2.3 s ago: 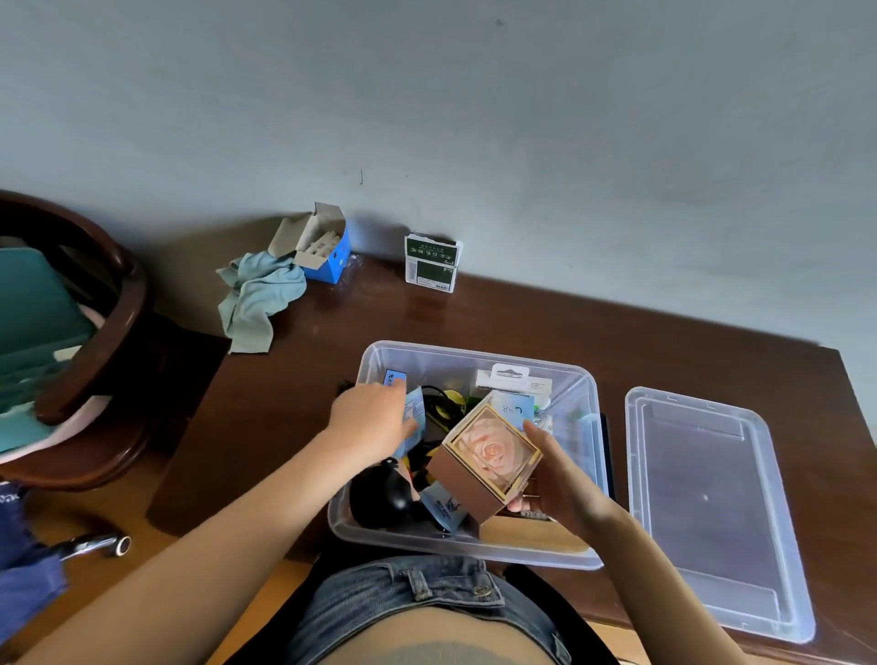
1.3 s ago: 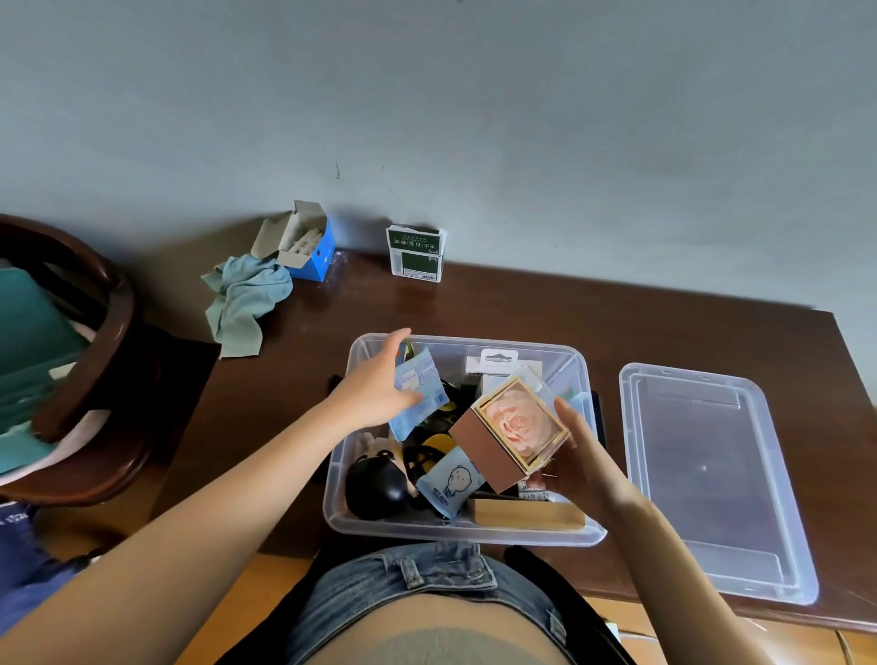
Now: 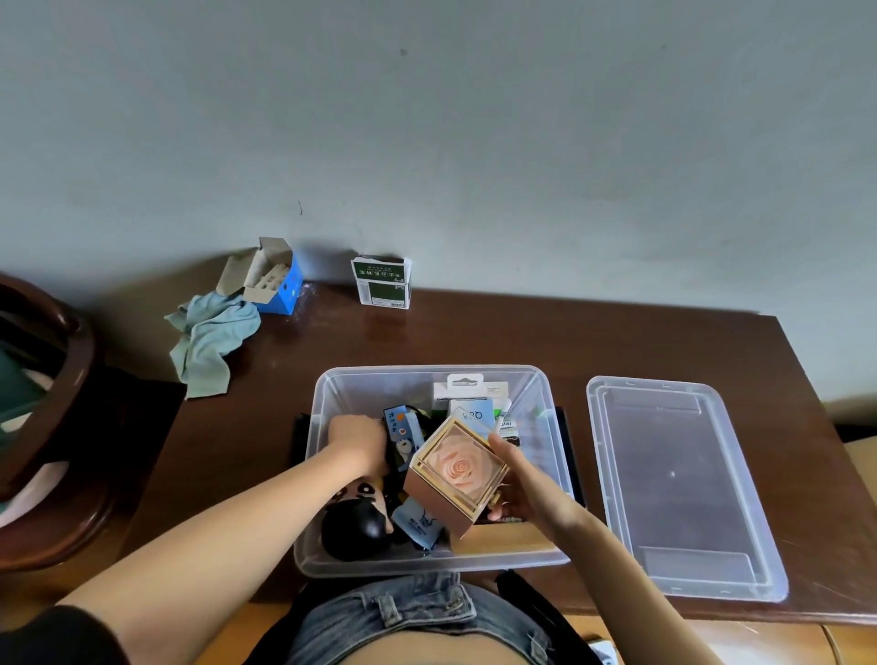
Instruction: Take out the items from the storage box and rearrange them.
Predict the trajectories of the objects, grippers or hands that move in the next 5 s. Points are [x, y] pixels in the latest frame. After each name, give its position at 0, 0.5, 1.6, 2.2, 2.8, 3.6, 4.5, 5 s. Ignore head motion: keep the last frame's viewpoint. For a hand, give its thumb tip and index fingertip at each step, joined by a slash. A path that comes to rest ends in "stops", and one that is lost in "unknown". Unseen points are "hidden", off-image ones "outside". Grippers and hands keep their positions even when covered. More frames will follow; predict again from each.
pink rose display box: [456, 473] [458, 471] [402, 497] [410, 502] [378, 506] [380, 517] stops
grey handheld mini fan: hidden [372, 437] [399, 384] [489, 418] [504, 439] [516, 439] [510, 437] [481, 441]
left hand: [386, 453]/[377, 441] [380, 420]/[365, 407] [359, 357]/[348, 372] [452, 420]/[439, 422] [407, 489]/[409, 453] [446, 494]/[454, 476] [427, 472]/[434, 450] [412, 476]/[411, 468]
right hand: [486, 435]/[459, 463] [491, 431]/[456, 464] [410, 500]/[411, 451] [504, 410]/[498, 411] [509, 422]/[511, 442] [513, 424]/[513, 434] [502, 422]/[507, 426] [470, 440]/[479, 429]

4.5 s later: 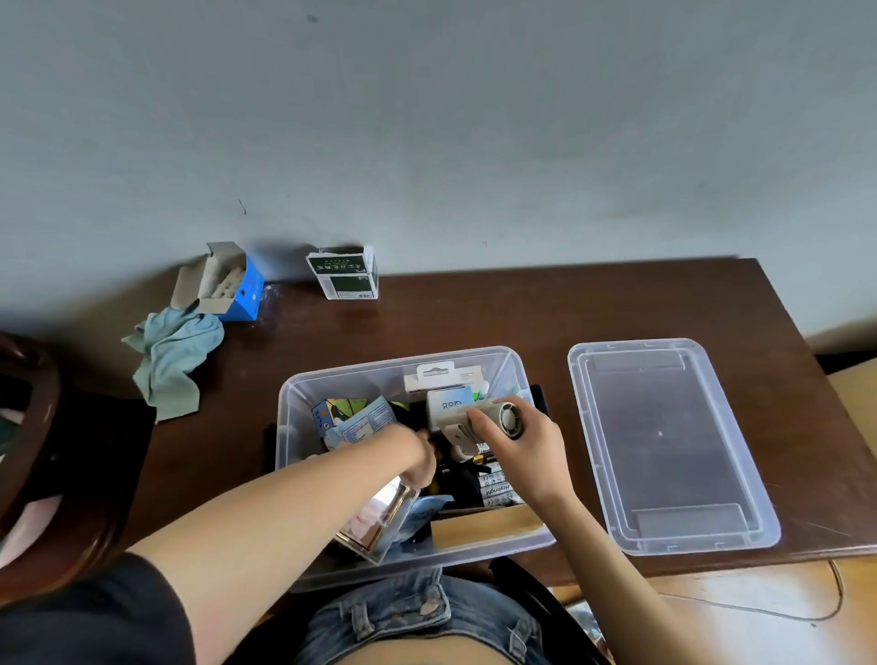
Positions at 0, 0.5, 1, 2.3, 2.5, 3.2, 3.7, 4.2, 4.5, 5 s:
pink rose display box: [375, 518] [375, 518] [375, 518] [375, 518] [375, 518] [357, 508] [360, 502] [394, 462] [436, 468] [461, 442]
grey handheld mini fan: [482, 426] [448, 436] [417, 451] [413, 446] [409, 450] [387, 458] stops
blue wet wipes packet with text label: [360, 424] [360, 424] [360, 424] [360, 424] [360, 424] [360, 424] [360, 424] [360, 424] [314, 465] [339, 454]
left hand: [410, 466]/[417, 441] [395, 472]/[395, 462] [384, 481]/[383, 473] [413, 443]/[396, 453] [414, 446]/[393, 451] [382, 497]/[376, 448] [373, 463]/[358, 455] [369, 429]/[377, 428] [328, 411]/[329, 415] [346, 429]/[320, 398]
right hand: [475, 411]/[481, 413] [443, 433]/[452, 421] [410, 449]/[427, 428] [439, 441]/[456, 435] [444, 445]/[461, 442] [478, 458]/[461, 469] [428, 447]/[424, 466] [392, 442]/[388, 434] [441, 436]/[422, 447] [468, 417]/[450, 424]

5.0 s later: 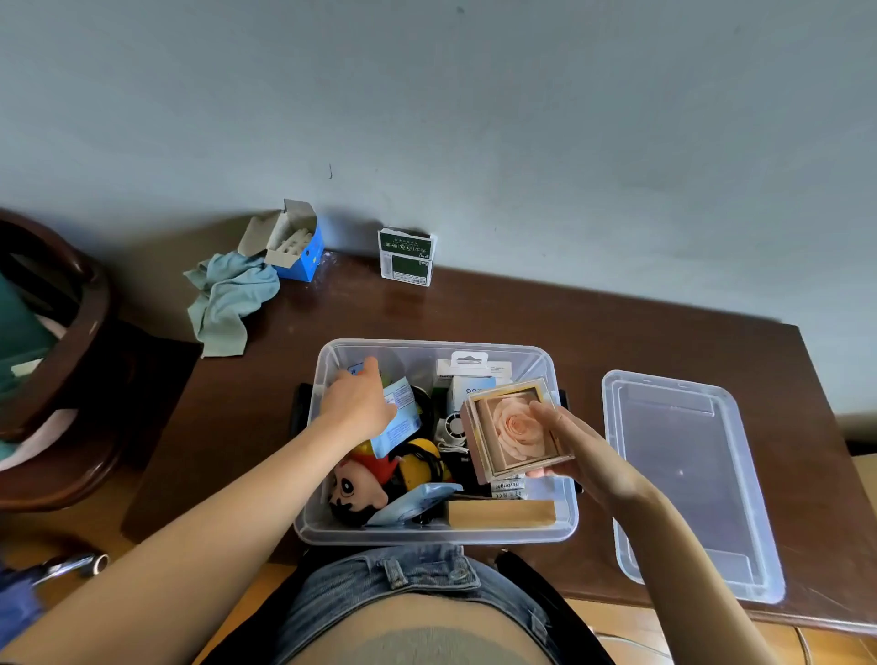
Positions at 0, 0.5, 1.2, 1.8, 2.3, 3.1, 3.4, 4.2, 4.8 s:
pink rose display box: [514, 431] [520, 421] [503, 445] [494, 456] [493, 462] [485, 457] [486, 459] [516, 424] [531, 429]
blue wet wipes packet with text label: [396, 417] [399, 408] [396, 438] [413, 457] stops
blue wet wipes packet with cartoon face: [414, 503] [414, 503] [414, 503] [414, 503] [414, 503] [414, 503] [414, 503] [404, 405] [470, 378]
Shin-chan toy figure: [364, 483] [364, 483] [364, 483] [351, 488] [362, 468] [405, 394] [409, 393] stops
left hand: [388, 400]/[368, 366] [390, 382]/[390, 354] [390, 410]/[403, 377] [362, 478]/[375, 421] [357, 433]/[346, 434] [386, 361]/[410, 361] [392, 377]/[391, 354] [402, 392]/[406, 375] [453, 391]/[448, 360]
right hand: [533, 406]/[504, 412] [538, 404]/[510, 411] [519, 414]/[490, 420] [509, 422]/[482, 426] [506, 431]/[481, 432] [503, 422]/[472, 431] [505, 424]/[472, 432] [546, 398]/[504, 407] [565, 401]/[521, 407]

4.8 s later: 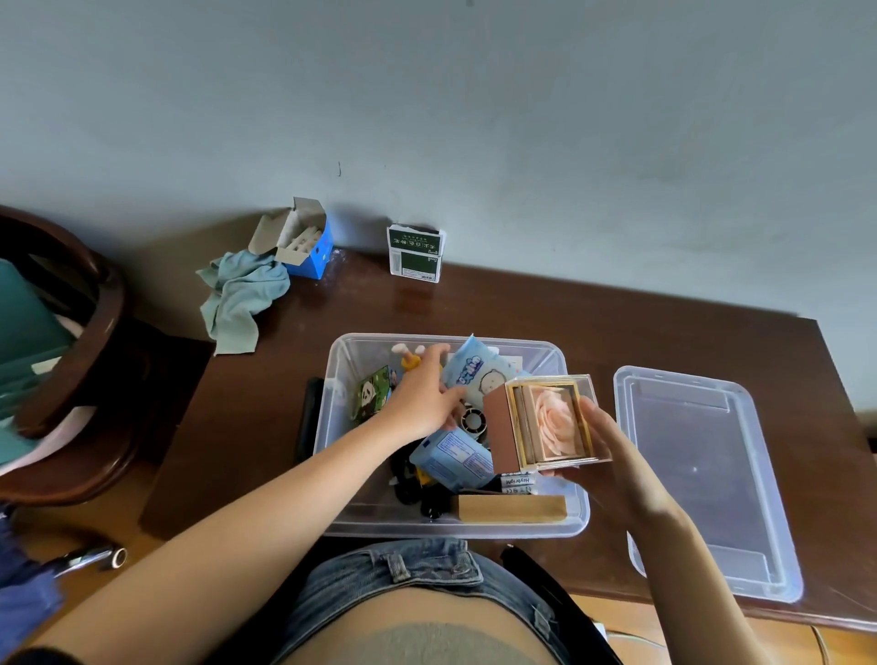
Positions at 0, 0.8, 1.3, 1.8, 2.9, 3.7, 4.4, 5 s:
pink rose display box: [544, 424] [521, 440] [537, 442] [576, 423] [398, 458] [379, 488] [383, 492] [380, 484]
blue wet wipes packet with text label: [454, 458] [454, 458] [454, 458] [454, 458] [454, 458] [473, 460] [470, 471] [470, 471]
blue wet wipes packet with cartoon face: [481, 373] [477, 392] stops
Shin-chan toy figure: [411, 361] [411, 361] [411, 361] [411, 361] [411, 361] [411, 361] [411, 361] [388, 372]
coiled black cable: [406, 477] [409, 481] [409, 472] [446, 451] [519, 468] stops
left hand: [464, 386]/[458, 355] [399, 469]/[396, 461] [397, 456]/[386, 461] [432, 432]/[408, 435] [397, 493]/[414, 386] [379, 503]/[390, 446] [421, 471]/[394, 432] [337, 393]/[359, 400]
right hand: [578, 396]/[532, 402] [547, 409]/[506, 411] [570, 412]/[526, 418] [617, 395]/[560, 393] [398, 431]/[400, 439] [472, 446]/[461, 463] [463, 437]/[451, 453] [389, 399]/[380, 371]

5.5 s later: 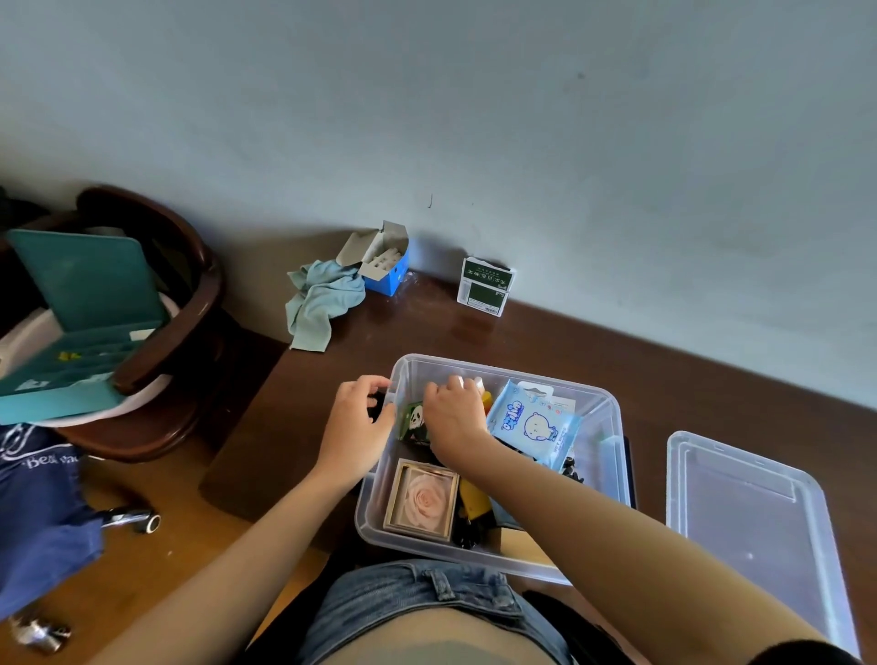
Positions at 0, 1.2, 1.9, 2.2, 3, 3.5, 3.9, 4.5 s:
green panda puzzle cube: [417, 424] [509, 369] [512, 417] [517, 425] [445, 486] [460, 462] [453, 479] [426, 487]
left hand: [392, 402]/[393, 383] [490, 355]/[507, 363] [502, 399]/[499, 399] [494, 428]/[495, 419] [443, 485]/[453, 432] [459, 458]/[454, 429] [448, 457]/[447, 440] [420, 442]/[441, 417]
right hand: [437, 428]/[435, 390] [511, 413]/[541, 375] [533, 409]/[522, 389] [528, 419]/[534, 394] [453, 474]/[455, 444] [468, 433]/[470, 413] [443, 441]/[437, 415] [468, 435]/[453, 429]

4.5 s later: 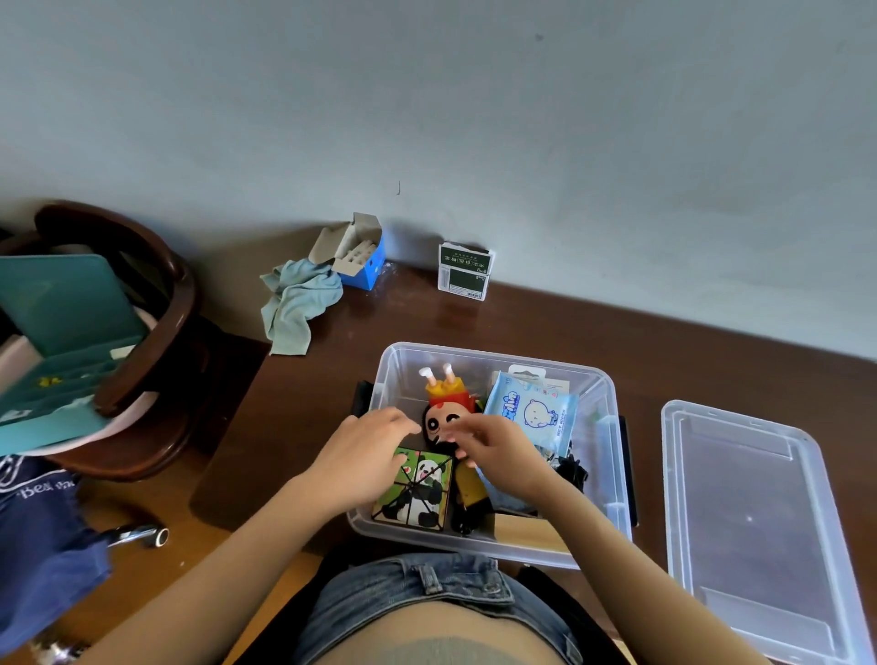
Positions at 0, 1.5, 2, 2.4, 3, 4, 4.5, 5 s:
Shin-chan toy figure: [447, 407] [458, 410] [462, 409] [472, 388] [520, 444] [483, 475] [485, 475] [519, 446]
left hand: [407, 441]/[426, 413] [436, 382]/[436, 372] [445, 367]/[441, 391] [429, 352]/[441, 364] [454, 388]/[438, 424] [466, 427]/[470, 438] [486, 520]/[483, 427] [491, 439]/[483, 442]
right hand: [455, 429]/[439, 424] [539, 426]/[527, 426] [527, 434]/[516, 439] [507, 419]/[504, 408] [499, 491]/[501, 433] [545, 410]/[559, 409] [523, 412]/[564, 381] [541, 414]/[546, 410]

